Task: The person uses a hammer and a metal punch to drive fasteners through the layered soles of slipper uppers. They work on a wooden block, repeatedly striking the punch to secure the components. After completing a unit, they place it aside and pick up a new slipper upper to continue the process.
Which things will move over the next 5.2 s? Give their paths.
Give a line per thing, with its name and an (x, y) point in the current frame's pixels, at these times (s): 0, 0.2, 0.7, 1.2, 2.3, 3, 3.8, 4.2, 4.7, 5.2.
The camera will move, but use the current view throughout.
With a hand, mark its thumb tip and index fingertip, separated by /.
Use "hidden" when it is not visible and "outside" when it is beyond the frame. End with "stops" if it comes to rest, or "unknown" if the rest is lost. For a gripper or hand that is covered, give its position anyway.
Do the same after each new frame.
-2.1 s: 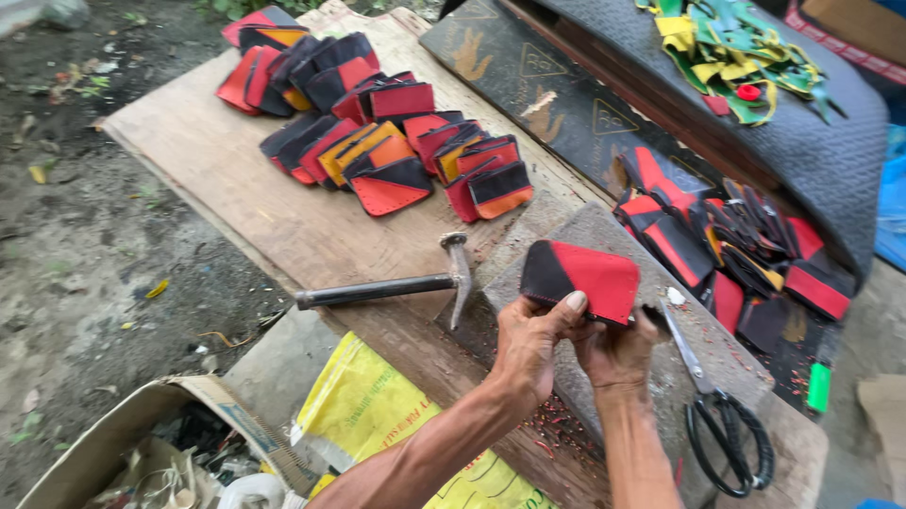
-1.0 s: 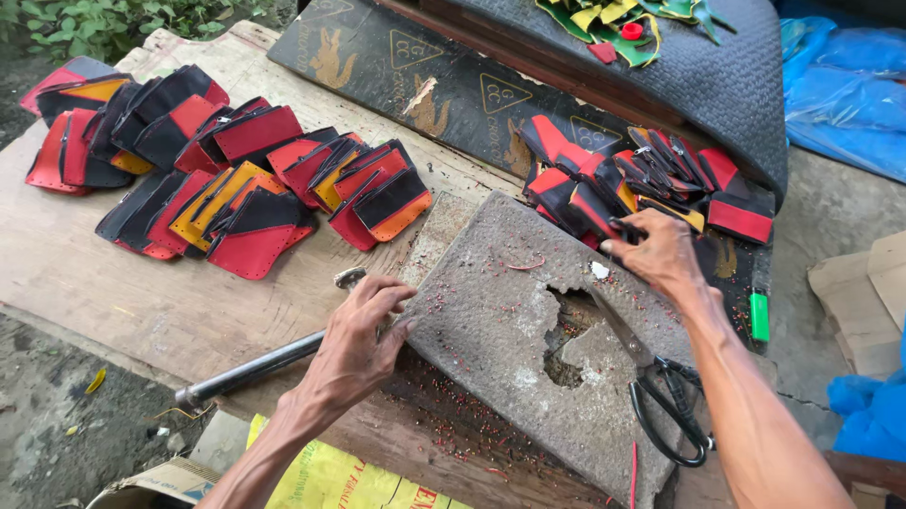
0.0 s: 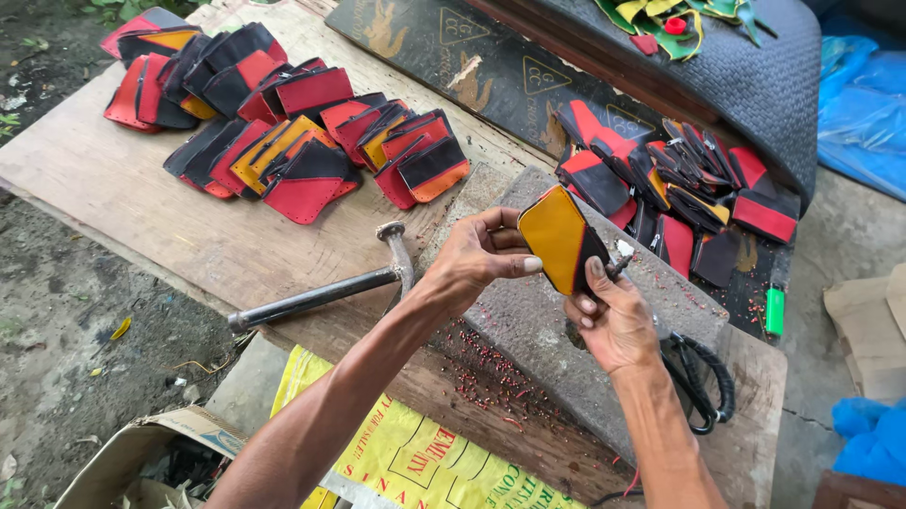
yellow and black leather piece: (562, 242) (565, 252) (536, 263) (560, 250) (515, 278) (514, 282) (511, 277) stops
metal claw hammer: (350, 286) (350, 286) (350, 286) (350, 286) (350, 286) (350, 286) (350, 286) (350, 286) (361, 273) (365, 262)
thin dark metal punch: (616, 267) (630, 275) (617, 267) (644, 242) (561, 253) (657, 245) (566, 275) (521, 295) (519, 285) (506, 281)
left hand: (535, 263)/(535, 223) (530, 264)/(537, 228) (516, 257)/(517, 235) (513, 284)/(510, 250) (495, 306)/(519, 262) (492, 307)/(514, 268) (487, 303)/(510, 265) (498, 300)/(516, 264) (391, 268)/(387, 233) (386, 266)/(368, 260)
right hand: (596, 261)/(589, 262) (596, 266)/(597, 269) (607, 268)/(577, 267) (602, 240)/(602, 244) (535, 252)/(541, 248) (667, 236)/(673, 237) (561, 272)/(559, 269) (509, 294)/(509, 292) (501, 285)/(503, 288) (490, 284)/(494, 289)

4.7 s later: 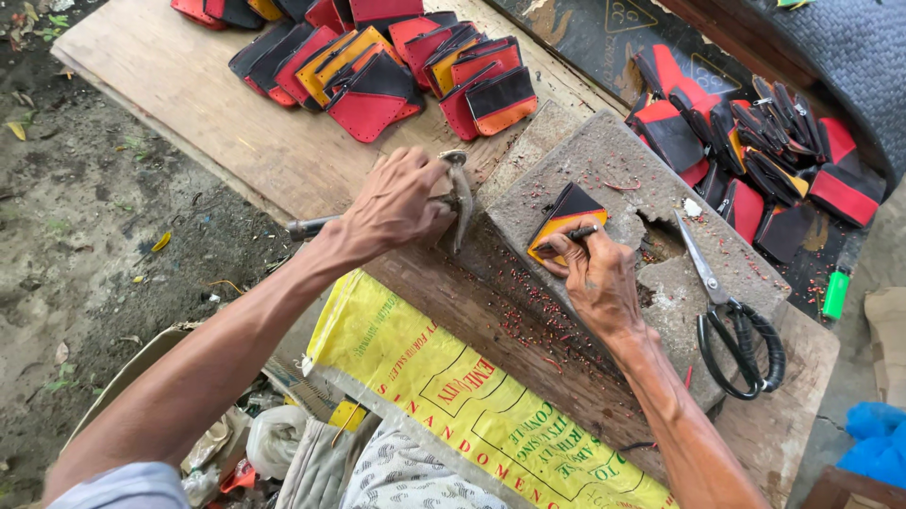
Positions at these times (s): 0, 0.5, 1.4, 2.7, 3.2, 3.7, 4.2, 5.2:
yellow and black leather piece: (568, 223) (565, 221) (555, 243) (582, 222) (563, 235) (563, 233) (565, 236) (574, 231)
metal claw hammer: (411, 209) (415, 199) (539, 199) (598, 108) (535, 189) (537, 189) (559, 189) (525, 250)
thin dark metal punch: (573, 236) (560, 231) hidden hidden (578, 238) (575, 239) (571, 247) (616, 237)
left hand: (441, 208)/(441, 171) (437, 204)/(419, 197) (561, 217)/(538, 218) (624, 162)/(601, 144) (551, 207)/(510, 196) (552, 212)/(516, 199) (572, 213)/(536, 197) (527, 252)/(504, 245)
right hand: (555, 235)/(556, 238) (544, 232)/(547, 238) (542, 241)/(544, 229) (552, 237)/(557, 239) (565, 239)/(566, 239) (559, 242)/(562, 245) (561, 246)/(560, 246) (596, 229)/(589, 235)

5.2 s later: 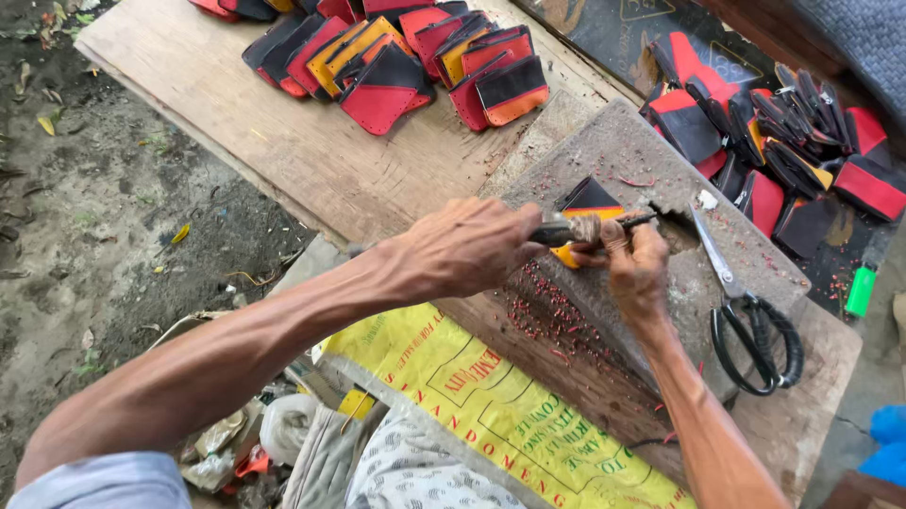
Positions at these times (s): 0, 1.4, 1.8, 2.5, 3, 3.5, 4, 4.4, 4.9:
yellow and black leather piece: (585, 219) (601, 217) (588, 224) (599, 224) (604, 225) (628, 218) (596, 228) (583, 239) (577, 236)
metal claw hammer: (531, 235) (638, 83) (529, 220) (526, 178) (650, 138) (668, 45) (584, 159) (573, 195) (511, 211)
thin dark metal punch: (627, 225) hidden (609, 230) (604, 234) (606, 233) (602, 234) (599, 235) (597, 236) (604, 211)
left hand: (534, 238)/(511, 232) (657, 138)/(641, 137) (535, 226)/(515, 225) (544, 194)/(512, 190) (658, 174)/(622, 166) (692, 102)/(684, 89) (591, 189)/(570, 172) (583, 212)/(557, 217) (531, 223)/(505, 211)
right hand: (607, 216)/(600, 223) (578, 236)/(579, 239) (590, 226)/(593, 232) (593, 232)/(592, 236) (591, 232)/(590, 239) (594, 234)/(592, 235) (580, 242)/(588, 240) (584, 239)/(589, 235) (595, 200)/(591, 218)

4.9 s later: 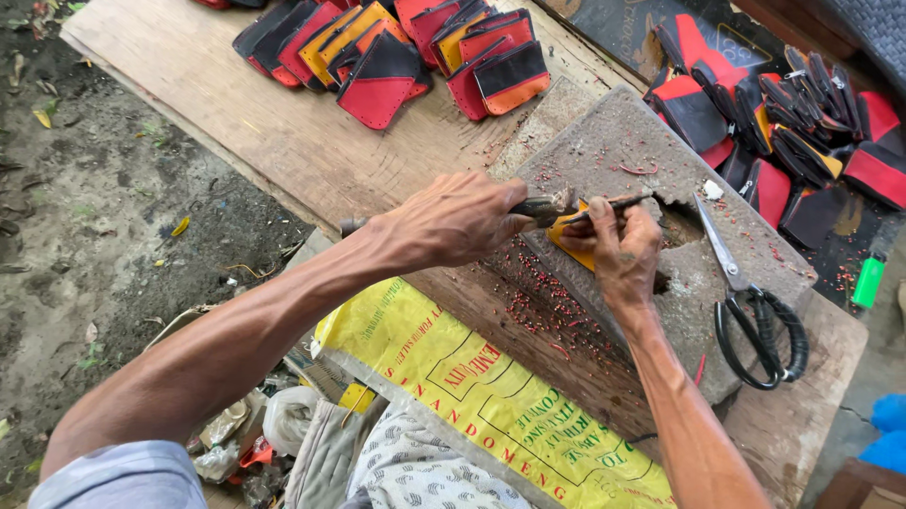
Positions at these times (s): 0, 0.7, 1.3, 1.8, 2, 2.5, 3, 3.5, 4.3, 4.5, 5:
yellow and black leather piece: (578, 235) (575, 226) (569, 228) (560, 247) (570, 222) (593, 236) (591, 240) (579, 230) (575, 228) (575, 226) (566, 220)
metal claw hammer: (510, 211) (505, 159) (586, 151) (571, 197) (533, 170) (533, 181) (510, 160) (504, 172) (530, 168) (529, 168) (506, 142)
thin dark metal punch: (606, 209) (589, 221) (585, 215) (592, 214) (596, 213) (703, 241) (653, 226) (641, 223) (614, 221) (598, 218) (583, 211)
left hand: (530, 223)/(504, 211) (530, 176)/(507, 166) (604, 176)/(577, 165) (579, 204)/(586, 189) (547, 199)/(528, 193) (550, 224)/(534, 186) (537, 180)/(515, 161) (531, 203)/(513, 175) (542, 206)/(525, 164) (541, 206)/(525, 167) (531, 160)/(507, 145)
right hand: (597, 199)/(593, 217) (578, 219)/(577, 222) (569, 218)/(567, 220) (569, 221)/(574, 231) (576, 221)/(582, 232) (669, 226)/(666, 226) (637, 225)/(660, 215) (591, 229)/(618, 217) (603, 214)/(606, 213) (579, 211)/(585, 216) (566, 207)/(569, 214)

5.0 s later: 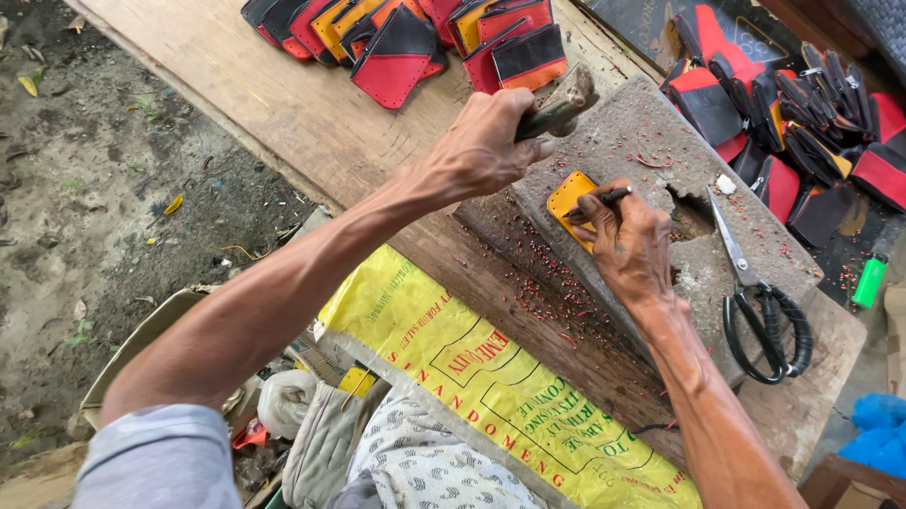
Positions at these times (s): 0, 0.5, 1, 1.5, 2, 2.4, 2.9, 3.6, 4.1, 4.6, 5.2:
yellow and black leather piece: (582, 209) (577, 206) (569, 222) (576, 212) (585, 210) (586, 218) (583, 217) (572, 224) (588, 218) (590, 215) (581, 230)
metal claw hammer: (527, 127) (558, 131) (601, 158) (560, 146) (537, 185) (534, 191) (531, 188) (561, 173) (535, 191) (532, 183) (571, 175)
thin dark metal punch: (600, 201) (591, 198) (598, 197) (605, 195) (603, 199) (610, 208) (605, 209) (610, 204) (613, 201) (612, 212) (619, 207)
left hand: (552, 146)/(527, 131) (589, 155)/(553, 153) (631, 163)/(616, 143) (581, 171)/(539, 162) (540, 198)/(519, 190) (540, 205)/(515, 200) (536, 205)/(511, 198) (571, 177)/(545, 183) (544, 206)/(517, 202) (544, 202)/(515, 198) (576, 194)/(550, 189)
right hand: (584, 196)/(585, 203) (571, 202)/(582, 205) (571, 198)/(582, 205) (583, 193)/(587, 197) (588, 203)/(591, 204) (603, 207)/(602, 205) (599, 212)/(587, 207) (581, 210)/(584, 207) (597, 201)/(601, 211) (599, 212)/(599, 216) (592, 214)/(594, 216)

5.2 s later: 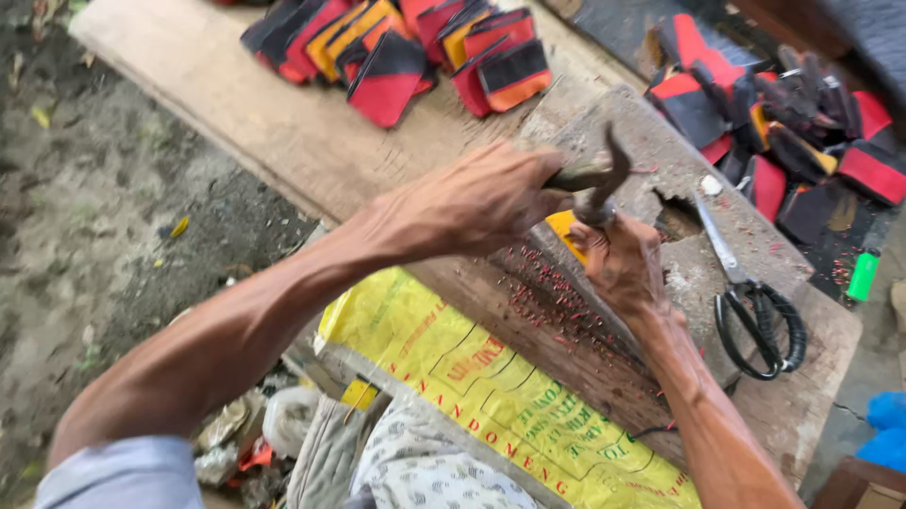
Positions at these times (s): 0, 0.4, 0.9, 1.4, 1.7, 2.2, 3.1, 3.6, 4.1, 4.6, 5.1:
yellow and black leather piece: (572, 233) (577, 223) (577, 213) (577, 219) (576, 229) (580, 220) (580, 220) (578, 239) (582, 226) (590, 210) (592, 223)
metal claw hammer: (556, 180) (531, 210) (519, 172) (671, 56) (580, 176) (540, 199) (591, 155) (701, 79) (550, 190) (538, 194) (533, 202)
thin dark metal punch: (608, 210) (612, 206) (606, 215) (599, 215) (606, 217) (619, 221) (602, 223) (601, 220) (617, 223) (637, 227) (622, 247)
left hand: (561, 197)/(537, 194) (528, 214)/(515, 206) (523, 193)/(506, 182) (679, 96)/(647, 84) (573, 192)/(550, 190) (542, 204)/(525, 203) (600, 176)/(559, 172) (684, 133)/(657, 110) (566, 202)/(535, 197) (553, 202)/(533, 191) (554, 215)/(524, 208)
right hand: (581, 217)/(584, 219) (586, 202)/(592, 217) (596, 214)/(590, 218) (584, 214)/(585, 221) (582, 217)/(585, 220) (605, 214)/(600, 216) (586, 224)/(590, 226) (589, 221)/(592, 230) (602, 214)/(602, 216) (614, 228)/(608, 230) (607, 242)/(604, 246)

